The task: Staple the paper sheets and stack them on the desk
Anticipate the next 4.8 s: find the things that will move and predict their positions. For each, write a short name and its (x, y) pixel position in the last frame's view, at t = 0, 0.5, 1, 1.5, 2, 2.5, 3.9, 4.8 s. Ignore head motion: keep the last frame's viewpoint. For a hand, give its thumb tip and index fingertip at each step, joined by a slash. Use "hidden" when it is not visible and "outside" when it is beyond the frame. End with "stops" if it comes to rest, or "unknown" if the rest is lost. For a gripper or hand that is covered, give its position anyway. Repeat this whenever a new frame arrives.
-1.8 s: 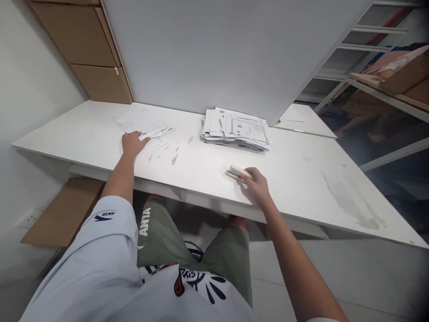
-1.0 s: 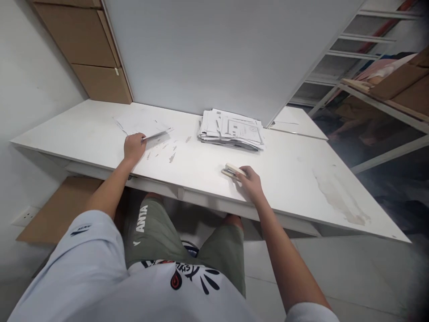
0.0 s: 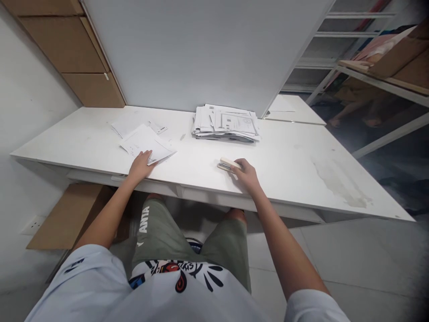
cream stapler: (229, 165) (228, 164) (229, 164) (230, 165) (230, 164) (233, 165) (225, 167) (230, 152)
white printed paper sheets: (149, 145) (152, 145) (182, 165) (189, 172) (189, 171) (193, 167) (201, 167) (228, 109)
left hand: (158, 162)/(151, 152) (145, 154)/(143, 146) (174, 176)/(177, 165) (181, 189)/(193, 172) (188, 200)/(198, 177) (194, 188)/(205, 179) (213, 185)/(218, 174) (248, 122)/(247, 118)
right hand: (233, 166)/(233, 164) (233, 166)/(233, 164) (234, 166)/(233, 164) (234, 166)/(234, 164) (233, 167)/(234, 164) (238, 168)/(238, 165) (232, 170)/(226, 170) (231, 158)/(227, 151)

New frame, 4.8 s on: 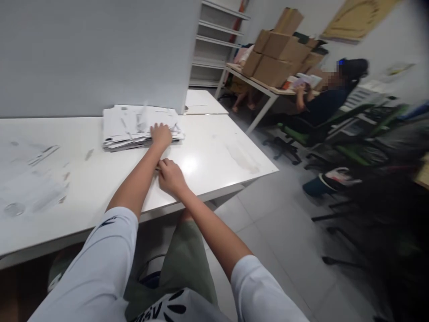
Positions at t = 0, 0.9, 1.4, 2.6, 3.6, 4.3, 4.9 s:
cream stapler: (159, 166) (150, 163) (155, 167) (156, 165) (153, 164) stops
white printed paper sheets: (144, 119) (144, 130) stops
white paper sheets with oval stamp: (23, 192) (24, 219) outside (21, 166) (30, 166) (20, 167) (60, 186)
left hand: (169, 130)/(168, 126) outside/(17, 249) unknown
right hand: (162, 173)/(156, 166) (156, 169)/(153, 155) (159, 169)/(168, 154) (163, 171)/(167, 158) (163, 172)/(164, 162) stops

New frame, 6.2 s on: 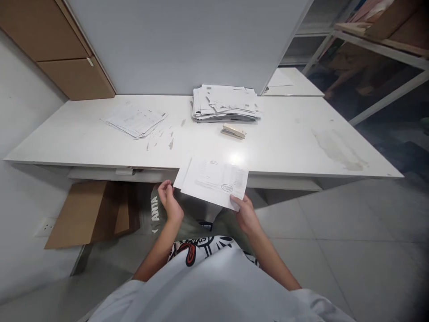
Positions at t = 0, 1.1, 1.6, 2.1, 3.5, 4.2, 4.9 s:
cream stapler: (233, 131) (233, 131) (233, 131) (233, 131) (228, 126) (229, 127) (225, 118)
white paper sheets with oval stamp: (212, 182) (216, 189) (209, 191) (194, 147) (196, 129) stops
left hand: (169, 186)/(169, 182) (199, 191)/(196, 184) (194, 199)/(192, 196) (173, 149)/(167, 150) (177, 126)/(176, 121) (178, 124)/(175, 119) (183, 127)/(181, 124)
right hand: (230, 195)/(229, 188) (236, 198)/(236, 193) (230, 194)/(230, 191) (219, 157)/(225, 148) (234, 127)/(230, 124) (233, 127)/(229, 123) (230, 121)/(225, 116)

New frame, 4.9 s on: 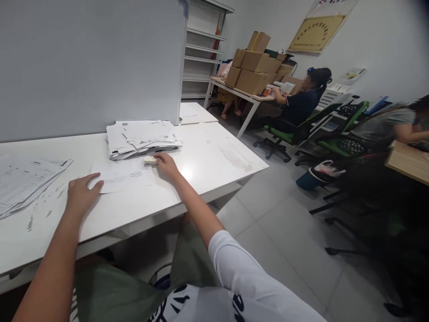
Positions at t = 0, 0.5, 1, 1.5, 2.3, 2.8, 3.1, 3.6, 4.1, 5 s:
cream stapler: (151, 160) (152, 161) (150, 161) (153, 170) (155, 171) (155, 173) (155, 174) (153, 169) (152, 171) (153, 174)
white paper sheets with oval stamp: (124, 176) (130, 178) (123, 174) (125, 180) (127, 183) (127, 187) (116, 200) (138, 121) (144, 140) (144, 140)
left hand: (102, 182)/(101, 177) (109, 187)/(110, 176) (106, 184)/(98, 171) (106, 186)/(101, 176) (112, 188)/(108, 177) (111, 191)/(105, 175) (93, 191)/(88, 172) (122, 139)/(107, 128) (88, 160)/(67, 149) (65, 209)/(60, 197)
right hand: (158, 160)/(152, 157) (159, 162)/(152, 160) (158, 162)/(152, 161) (156, 164)/(159, 167) (160, 166)/(156, 166) (160, 168)/(157, 166) (161, 167)/(158, 165) (158, 165)/(157, 164) (158, 166)/(157, 167) (157, 169)/(158, 172)

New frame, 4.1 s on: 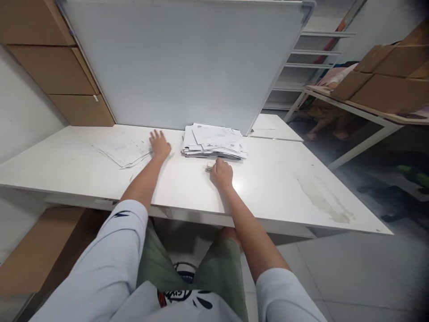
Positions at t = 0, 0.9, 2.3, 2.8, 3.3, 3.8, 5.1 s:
white printed paper sheets: hidden (147, 159) (166, 170) (203, 220) (192, 237) (187, 234) (184, 169)
left hand: (169, 143)/(160, 132) (149, 171)/(148, 163) (165, 189)/(163, 188) (186, 245)/(191, 237) (180, 238)/(176, 225) (177, 235)/(178, 224) (164, 175)/(167, 169)
right hand: (217, 165)/(216, 165) (216, 167)/(215, 170) (213, 188)/(209, 185) (216, 233)/(214, 224) (218, 254)/(221, 234) (213, 242)/(212, 242) (216, 173)/(212, 172)

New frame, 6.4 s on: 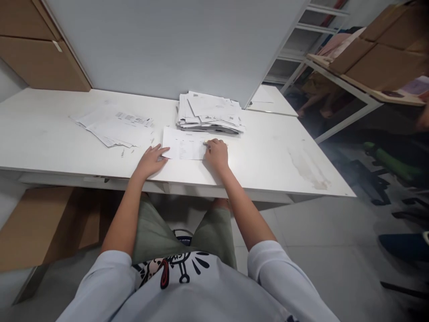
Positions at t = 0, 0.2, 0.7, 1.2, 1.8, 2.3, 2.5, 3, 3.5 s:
white printed paper sheets: (186, 144) (184, 146) (160, 101) (211, 96) (211, 111) stops
white paper sheets with barcodes: (122, 127) (122, 127) (122, 127) (122, 127) (122, 127) (118, 127) (123, 137) (177, 179) (186, 187)
left hand: (167, 158)/(169, 149) (167, 159)/(168, 149) (152, 103)/(151, 96) (199, 96)/(195, 87) (196, 124)/(189, 116) (142, 142)/(129, 136) (151, 156)/(139, 146) (163, 208)/(175, 188) (167, 215)/(174, 198)
right hand: (210, 151)/(205, 148) (208, 154)/(204, 148) (212, 149)/(206, 147) (220, 146)/(215, 144) (217, 149)/(212, 153) (215, 151)/(211, 155) (215, 153)/(213, 158) (215, 168)/(213, 173) (184, 216)/(180, 216)

